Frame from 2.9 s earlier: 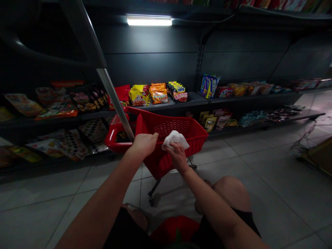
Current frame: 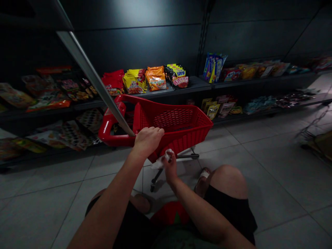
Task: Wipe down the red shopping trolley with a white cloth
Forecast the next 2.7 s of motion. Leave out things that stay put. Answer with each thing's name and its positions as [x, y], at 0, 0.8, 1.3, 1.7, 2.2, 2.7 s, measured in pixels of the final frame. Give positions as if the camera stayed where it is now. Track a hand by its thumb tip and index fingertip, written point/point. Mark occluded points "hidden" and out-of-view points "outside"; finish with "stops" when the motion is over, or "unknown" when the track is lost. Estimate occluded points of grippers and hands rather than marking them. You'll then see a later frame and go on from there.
white cloth: [163, 158] [197, 134] [203, 131] [187, 142] [188, 146] [176, 155]
right hand: [165, 157]/[168, 153] [206, 131]/[207, 130] [210, 129]/[211, 127] [193, 137]/[193, 134] [194, 141]/[195, 137] [181, 150]/[180, 144]

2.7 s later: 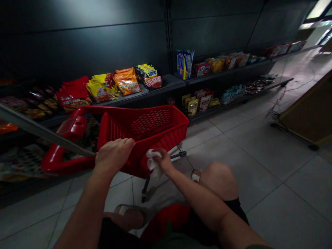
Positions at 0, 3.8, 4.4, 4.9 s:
white cloth: [154, 163] [162, 158] [141, 171] [139, 165]
right hand: [158, 156]/[157, 150] [157, 160]/[160, 155] [141, 173]/[138, 168] [143, 167]/[141, 160]

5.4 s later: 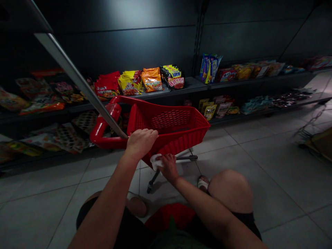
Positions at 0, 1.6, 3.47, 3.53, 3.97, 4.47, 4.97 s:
red shopping trolley: [161, 130] [153, 130] [150, 132] [150, 132] [148, 133] [142, 138] [136, 141]
white cloth: [157, 163] [186, 140] [177, 157] [184, 153] [193, 157] [190, 157] [186, 158]
left hand: [156, 136]/[155, 139] [150, 137]/[151, 140] [143, 140]/[143, 141] [142, 140]/[142, 142] [140, 142]/[136, 143] [128, 146]/[124, 148] [127, 140]/[125, 142]
right hand: [161, 164]/[160, 159] [190, 137]/[193, 135] [184, 150]/[186, 151] [194, 147]/[196, 147] [199, 149]/[202, 147] unknown

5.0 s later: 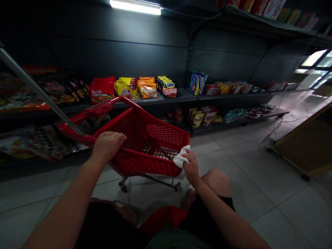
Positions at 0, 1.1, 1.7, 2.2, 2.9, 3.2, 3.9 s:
red shopping trolley: [137, 142] [139, 141] [142, 138] [143, 137] [142, 137] [143, 136] [153, 142]
white cloth: [182, 157] [185, 156] [180, 161] [183, 159] [168, 192] [187, 156] [159, 182]
left hand: [130, 141]/[127, 143] [153, 157]/[149, 165] [153, 157]/[149, 165] [153, 156]/[150, 164] [157, 155]/[153, 163] [162, 155]/[158, 162] [153, 167]/[150, 174]
right hand: [184, 163]/[180, 159] [184, 160]/[184, 156] [178, 163]/[179, 156] [178, 165]/[179, 161] [173, 175]/[175, 169] [189, 154]/[189, 149] [164, 189]/[160, 191]

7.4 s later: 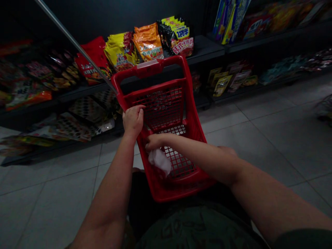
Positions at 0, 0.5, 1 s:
white cloth: [160, 160] [166, 174] [177, 186]
left hand: [141, 110]/[145, 108] [145, 110]/[146, 113] [144, 110]/[147, 117]
right hand: [147, 153]/[148, 150] [153, 166]/[154, 163] [160, 184]/[164, 184]

